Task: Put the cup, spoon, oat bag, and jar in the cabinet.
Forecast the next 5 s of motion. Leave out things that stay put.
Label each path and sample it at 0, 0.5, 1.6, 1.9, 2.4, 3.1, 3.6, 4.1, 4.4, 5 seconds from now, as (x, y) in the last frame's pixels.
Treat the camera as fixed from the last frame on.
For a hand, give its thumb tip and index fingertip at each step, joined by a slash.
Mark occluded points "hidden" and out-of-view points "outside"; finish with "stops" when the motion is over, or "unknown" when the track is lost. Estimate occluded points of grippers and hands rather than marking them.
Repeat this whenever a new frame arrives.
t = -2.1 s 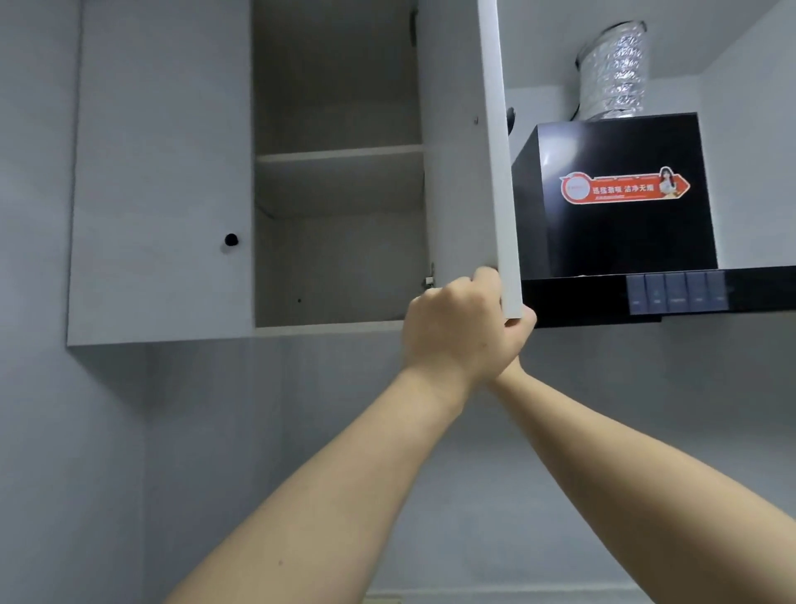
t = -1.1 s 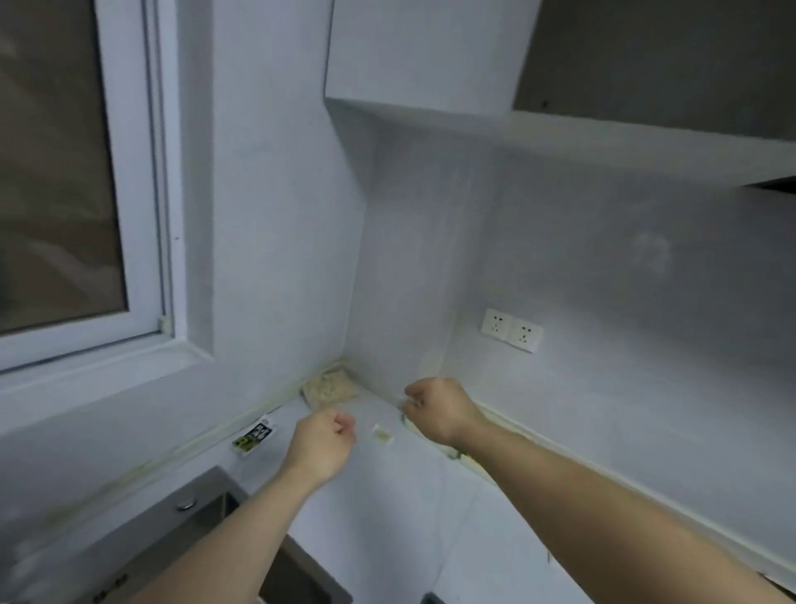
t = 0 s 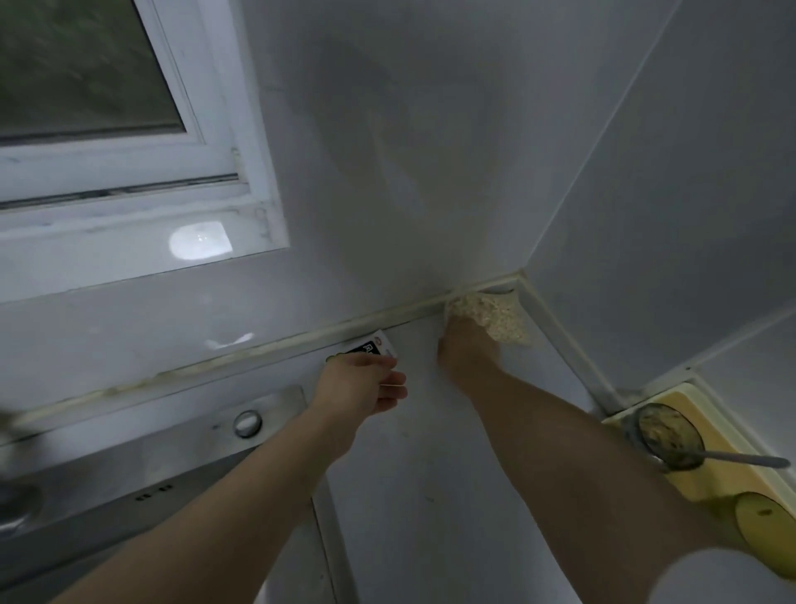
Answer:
clear zip bag of oats: (488, 315) (505, 301) hidden hidden hidden hidden hidden hidden hidden hidden
left hand: (383, 371)/(393, 368) (395, 353)/(407, 350) unknown
right hand: (448, 340)/(457, 330) (540, 272)/(540, 268) unknown

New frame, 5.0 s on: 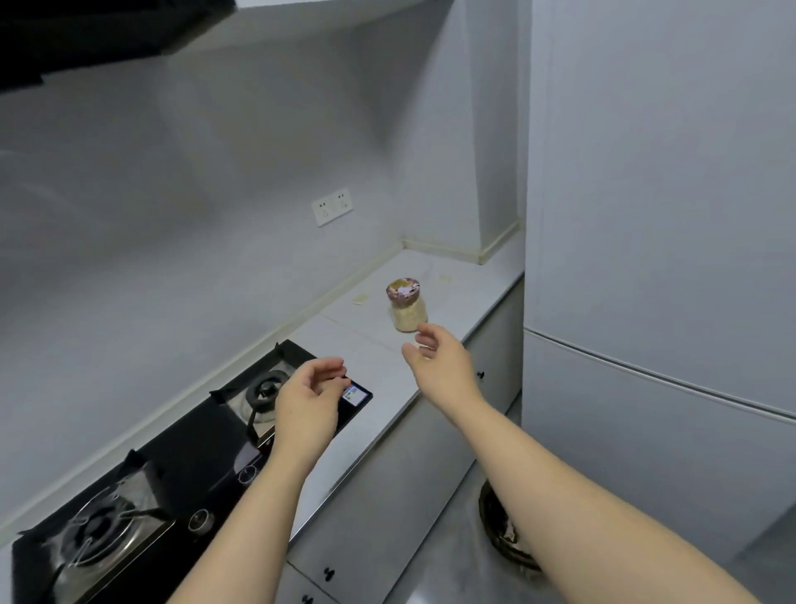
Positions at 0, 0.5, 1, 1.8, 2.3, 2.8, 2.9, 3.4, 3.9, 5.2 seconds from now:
glass jar of oats with cartoon lid: (405, 305) (405, 305) (406, 303) (393, 280) (346, 225) (276, 228) (239, 239) hidden hidden hidden
left hand: (342, 385)/(344, 365) (385, 295)/(385, 289) (394, 288)/(400, 291) (376, 264)/(381, 258) (324, 204)/(319, 197) (243, 198)/(197, 187) (191, 207)/(132, 193) unknown
right hand: (404, 344)/(415, 327) (414, 293)/(432, 273) (408, 304)/(417, 289) (386, 276)/(397, 261) (344, 205)/(348, 190) (271, 185)/(267, 181) (228, 192)/(224, 189) unknown

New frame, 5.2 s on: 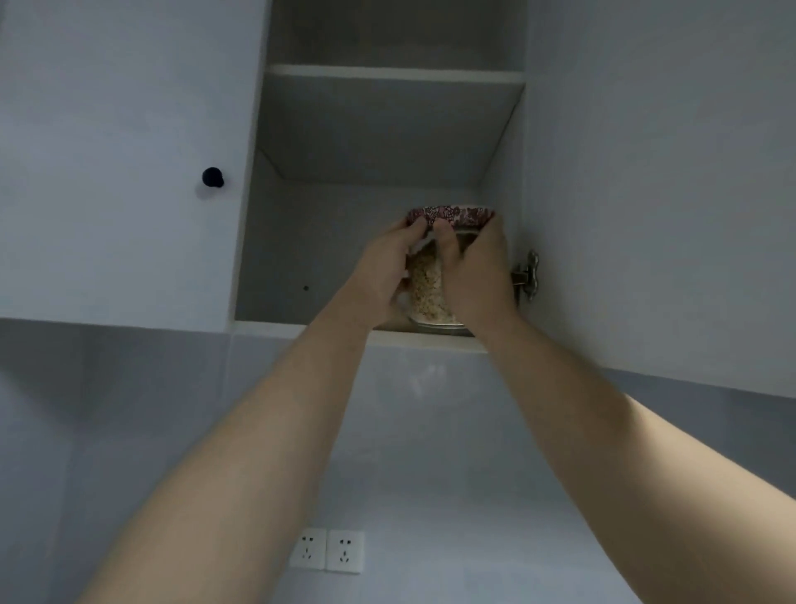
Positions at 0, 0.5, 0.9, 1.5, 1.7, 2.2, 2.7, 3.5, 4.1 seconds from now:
clear zip bag of oats: (398, 316) (398, 316) (398, 316) (398, 316) (398, 316) (371, 294) (406, 293) (412, 295) (418, 291)
glass jar of oats with cartoon lid: (444, 269) (446, 278) (454, 282) (463, 287) stops
left hand: (425, 224)/(439, 226) (432, 240)/(452, 251) (425, 252)/(424, 282) (418, 285)/(421, 265) (349, 273)/(336, 276) (367, 289)/(372, 287) (402, 301)/(402, 302) (391, 277)/(397, 280) (326, 300)/(334, 293)
right hand: (437, 211)/(473, 220) (443, 243)/(475, 211) (451, 315)/(440, 286) (448, 318)/(458, 320) (417, 296)/(425, 320) (391, 289)/(392, 257) (422, 287)/(408, 275) (432, 294)/(425, 298) (388, 316)/(392, 317)

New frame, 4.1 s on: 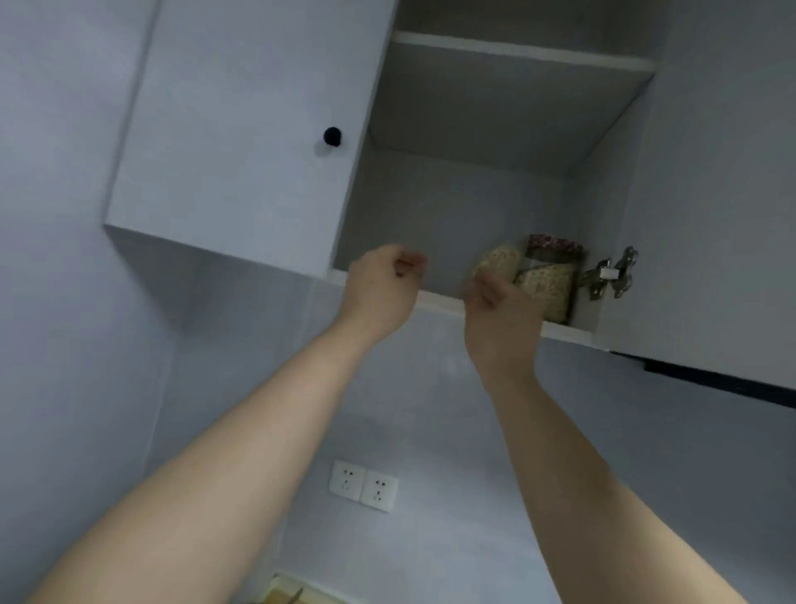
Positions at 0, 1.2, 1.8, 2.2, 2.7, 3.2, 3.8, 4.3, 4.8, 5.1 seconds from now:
clear zip bag of oats: hidden hidden hidden hidden hidden hidden outside (481, 264) (445, 245) (431, 284)

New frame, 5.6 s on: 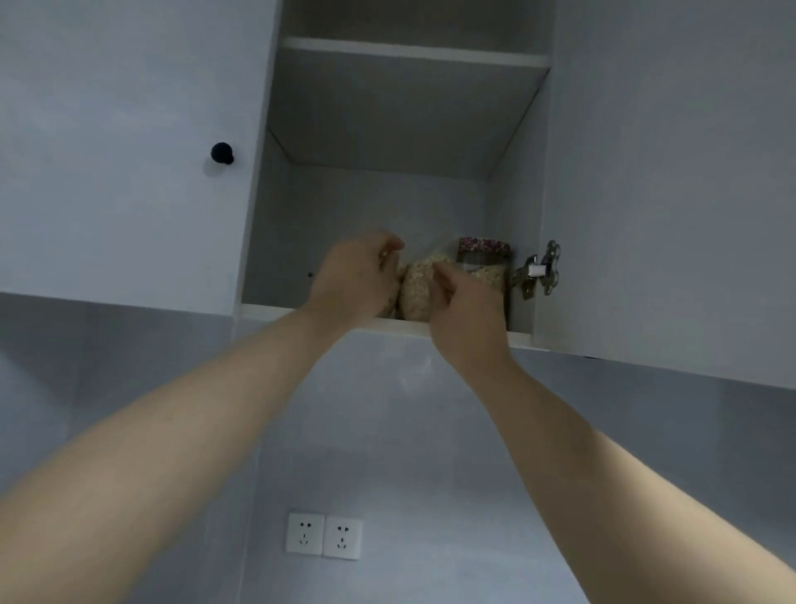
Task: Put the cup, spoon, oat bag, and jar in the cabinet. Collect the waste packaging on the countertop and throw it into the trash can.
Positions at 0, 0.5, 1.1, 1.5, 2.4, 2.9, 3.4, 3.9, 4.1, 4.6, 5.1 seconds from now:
white cabinet door with black knob: (678, 187) (678, 187) outside outside (414, 125) (425, 178) (415, 293) hidden hidden hidden hidden
left hand: (392, 251)/(399, 241) outside unknown
right hand: (440, 283)/(435, 286) (581, 381)/(580, 431) outside (666, 410)/(677, 271) (428, 374)/(437, 315) (431, 385)/(434, 318) (447, 412)/(441, 348) outside outside unknown

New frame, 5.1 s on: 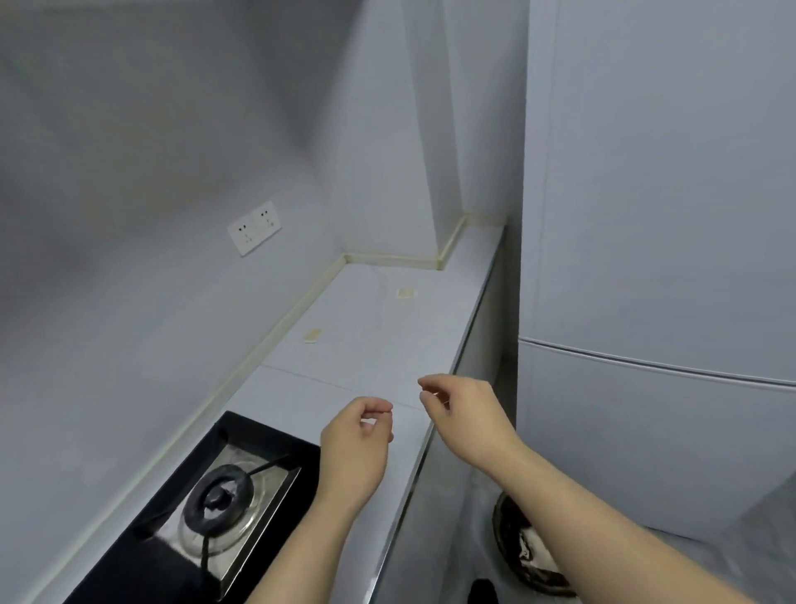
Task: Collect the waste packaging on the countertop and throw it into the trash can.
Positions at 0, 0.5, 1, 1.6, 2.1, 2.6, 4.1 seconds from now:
small yellowish sachet: (405, 294) (405, 294) (403, 293) (382, 290) (363, 318) (367, 326) outside
small yellowish sachet: (312, 335) (312, 335) (312, 335) (312, 335) (314, 334) (333, 342) outside
left hand: (383, 419)/(394, 411) (389, 316)/(393, 315) (365, 319)/(367, 318) (307, 323)/(304, 327) (309, 328)/(306, 335) (325, 335)/(326, 334) unknown
right hand: (424, 391)/(418, 380) (422, 301)/(422, 306) (408, 283)/(404, 283) (386, 280)/(388, 282) (364, 311)/(363, 310) (363, 315)/(368, 321) outside

